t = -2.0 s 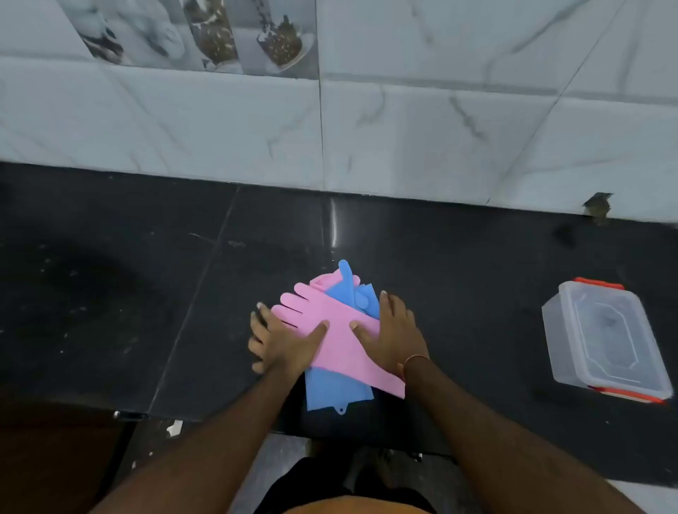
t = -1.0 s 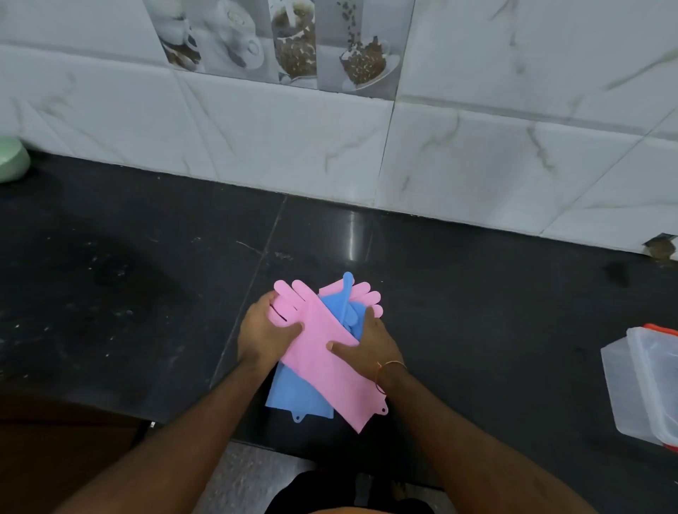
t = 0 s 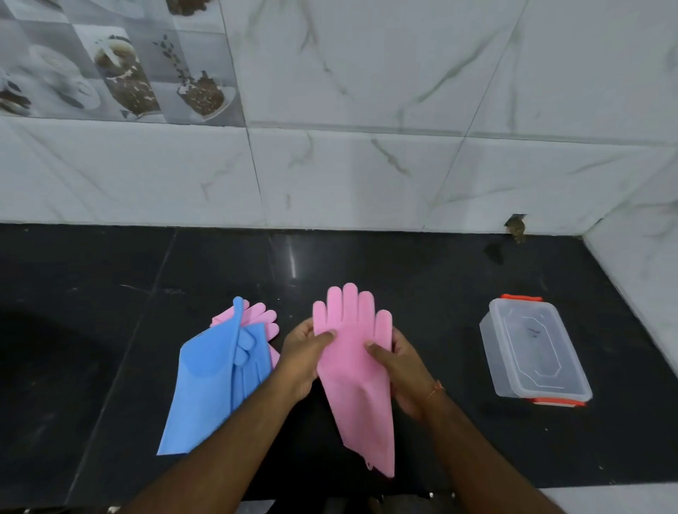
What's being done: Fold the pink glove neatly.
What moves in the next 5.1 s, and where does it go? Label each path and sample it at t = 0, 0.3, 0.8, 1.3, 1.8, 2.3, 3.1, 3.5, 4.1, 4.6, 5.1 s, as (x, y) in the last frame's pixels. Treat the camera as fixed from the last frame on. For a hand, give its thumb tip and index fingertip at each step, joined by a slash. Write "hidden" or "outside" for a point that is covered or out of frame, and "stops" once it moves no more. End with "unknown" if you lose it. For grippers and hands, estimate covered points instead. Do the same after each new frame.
pink rubber glove: (257, 320) (257, 320) (257, 320) (257, 320) (242, 352) (226, 312) (381, 374) (421, 368) (427, 377) stops
blue rubber glove: (201, 382) (201, 382) (201, 382) (201, 382) (153, 396) (125, 404) (153, 403) stops
blue rubber glove: (251, 360) (251, 360) (251, 360) (251, 360) (221, 402) (211, 395) (213, 379) stops
left hand: (333, 335)/(333, 324) (338, 342)/(315, 311) (365, 376)/(358, 337) (294, 342)/(292, 308) (212, 364)/(230, 332) (196, 320)/(216, 338) (358, 329)/(400, 338) (368, 379)/(370, 345) (375, 383)/(371, 344) (376, 382)/(370, 343) (382, 371)/(375, 337)
right hand: (362, 343)/(366, 326) (377, 386)/(391, 346) (382, 404)/(382, 364) (330, 365)/(333, 342) (254, 367)/(259, 372) (234, 294)/(229, 295) (388, 325)/(393, 304) (430, 345)/(426, 338) (414, 356)/(421, 325) (406, 369)/(408, 335) (414, 373)/(422, 341)

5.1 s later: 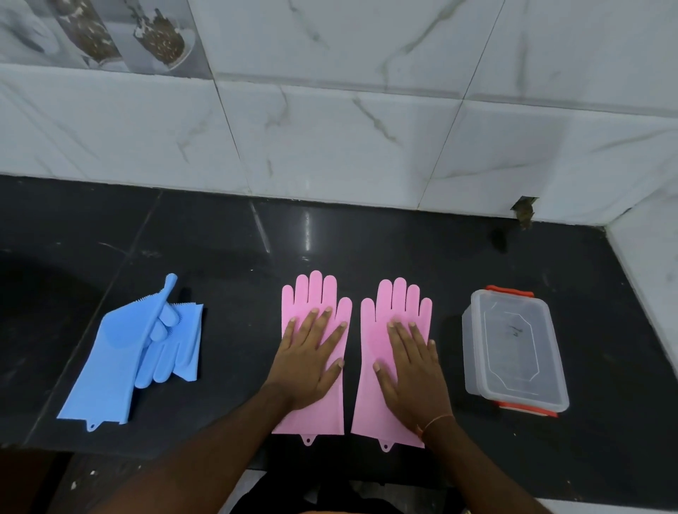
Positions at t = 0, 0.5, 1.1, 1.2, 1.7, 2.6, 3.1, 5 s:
pink rubber glove: (391, 364) (394, 371) (373, 366) (363, 347) (311, 348) (313, 355) (314, 357) (308, 351)
left hand: (342, 354)/(342, 318) (429, 336)/(416, 322) (385, 318)/(378, 324) (350, 312)/(344, 319) (283, 325)/(277, 332) (281, 317)/(280, 326) (279, 320)/(275, 328) (272, 380)/(282, 374)
right hand: (376, 360)/(392, 327) (407, 432)/(437, 406) (368, 414)/(376, 418) (348, 413)/(355, 419) (280, 420)/(289, 404) (343, 313)/(348, 319) (342, 317)/(350, 321) (337, 375)/(332, 368)

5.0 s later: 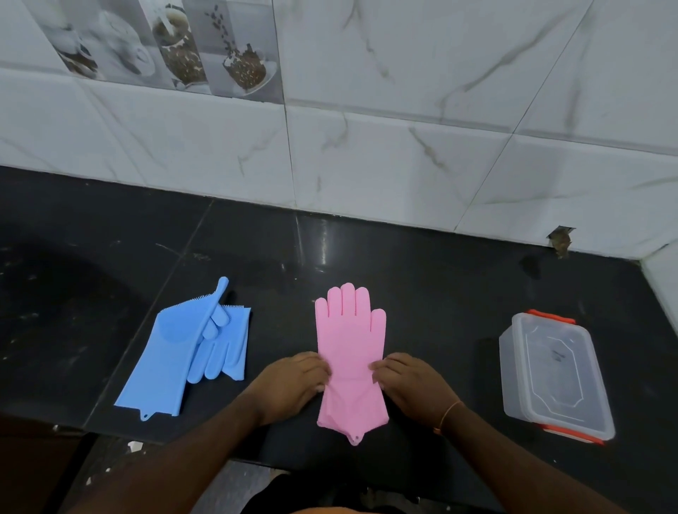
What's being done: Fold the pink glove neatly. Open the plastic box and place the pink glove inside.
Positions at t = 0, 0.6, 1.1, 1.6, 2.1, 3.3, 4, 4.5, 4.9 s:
pink rubber glove: (351, 366) (351, 331) (352, 333) hidden hidden hidden hidden hidden hidden
pink rubber glove: (351, 360) (351, 328) (352, 331) (357, 326) stops
clear plastic box with orange latches: (551, 377) (551, 377) (551, 377) (551, 377) (556, 380) (442, 381) stops
clear plastic lid: (561, 374) (561, 374) (561, 374) (561, 374) (569, 379) (447, 380) (451, 384) stops
left hand: (318, 385)/(326, 380) (321, 338)/(318, 347) (333, 328)/(320, 318) (463, 321)/(471, 303) (544, 325)/(538, 298) (388, 347)/(396, 381) (404, 391)/(379, 330) (421, 418)/(399, 320) (424, 408)/(402, 328)
right hand: (379, 386)/(373, 379) (382, 338)/(383, 347) (387, 344)/(393, 347) (490, 407)/(482, 418) (579, 426)/(561, 437) (509, 381)/(495, 392) (505, 363)/(515, 346) (442, 434)/(417, 343) (448, 428)/(418, 345)

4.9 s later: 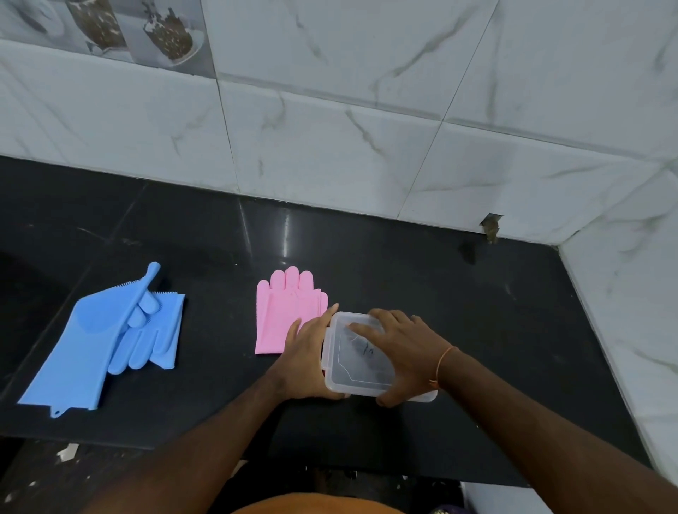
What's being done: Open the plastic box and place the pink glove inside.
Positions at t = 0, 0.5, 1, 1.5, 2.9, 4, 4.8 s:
pink rubber glove: (288, 311) (288, 311) (288, 311) (288, 311) (292, 314) (308, 264) (386, 351)
clear plastic lid: (379, 355) (380, 355) (384, 353) (393, 293) (474, 339) stops
left hand: (356, 384)/(340, 309) (356, 383)/(350, 321) (355, 387)/(351, 321) (358, 389)/(341, 313) (270, 318)/(238, 298) (308, 279)/(304, 262) (355, 353)/(350, 324)
right hand: (376, 400)/(351, 323) (375, 400)/(352, 319) (376, 395)/(352, 323) (401, 279)/(384, 272) (361, 272)/(365, 279) (315, 275)/(318, 274) (405, 348)/(418, 325)

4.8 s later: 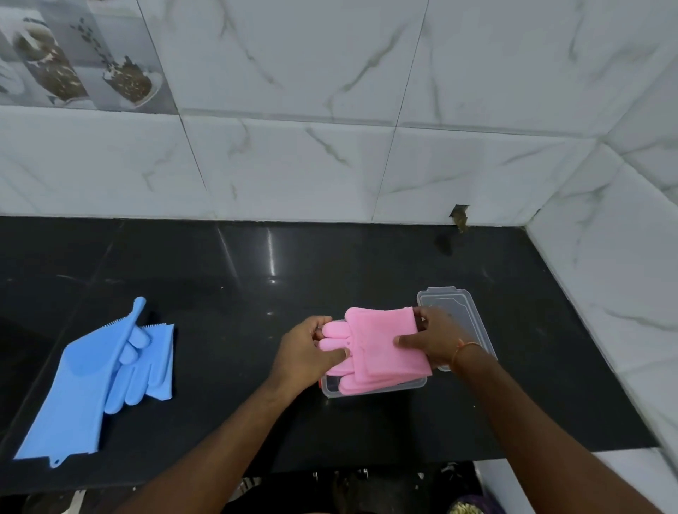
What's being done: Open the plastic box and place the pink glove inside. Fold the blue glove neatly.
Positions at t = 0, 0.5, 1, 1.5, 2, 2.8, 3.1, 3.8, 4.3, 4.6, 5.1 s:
pink rubber glove: (376, 348) (381, 353) (375, 361) (372, 366) (406, 345) stops
blue rubber glove: (76, 392) (76, 392) (76, 392) (76, 392) (76, 392) (76, 392) (76, 392) (82, 354) (86, 369) (114, 359) (242, 359)
clear plastic box with orange latches: (374, 368) (374, 368) (374, 368) (374, 368) (367, 353) (412, 346) stops
left hand: (346, 353)/(337, 326) (366, 335)/(365, 306) (366, 371)/(364, 350) (367, 355)/(361, 354) (363, 376)/(361, 395) (371, 331)/(364, 310) (297, 336)/(293, 296) (81, 376)/(83, 370) (42, 351)/(54, 359) (91, 297)/(139, 307) (237, 308)/(240, 292)
right hand: (394, 341)/(403, 318) (387, 340)/(383, 305) (383, 380)/(366, 339) (383, 368)/(370, 350) (389, 324)/(380, 304) (419, 350)/(428, 316) (301, 339)/(304, 299) (108, 372)/(120, 366) (101, 325)/(105, 336) (108, 308)/(112, 284) (244, 366)/(255, 338)

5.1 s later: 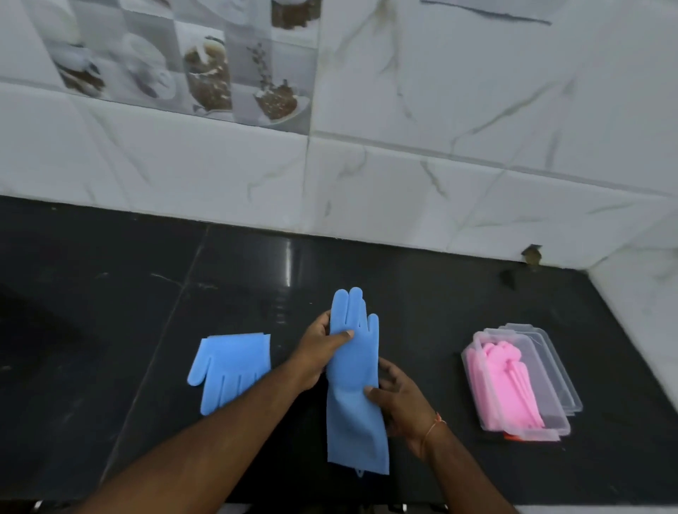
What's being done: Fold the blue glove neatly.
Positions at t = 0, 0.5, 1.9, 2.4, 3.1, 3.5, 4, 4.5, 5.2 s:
blue rubber glove: (355, 382) (427, 391) (430, 391) (430, 391) (430, 391) (430, 391) (430, 391) (430, 391) (427, 407)
blue rubber glove: (231, 368) (231, 368) (251, 372) (281, 350) (344, 377) (353, 378) (349, 390) (350, 389) (351, 371)
left hand: (353, 330)/(350, 314) (417, 350)/(403, 325) (236, 403)/(252, 360) (249, 304)/(299, 338) (332, 311)/(353, 327) (348, 329)/(347, 321) (366, 390)/(367, 349) (368, 395)/(369, 354) (458, 361)/(452, 360)
right hand: (362, 391)/(367, 362) (452, 386)/(448, 369) (265, 372)/(259, 377) (278, 379)/(269, 384) (352, 395)/(351, 387) (369, 414)/(373, 415) (366, 429)/(380, 428) (369, 430)/(388, 425) (452, 456)/(466, 430)

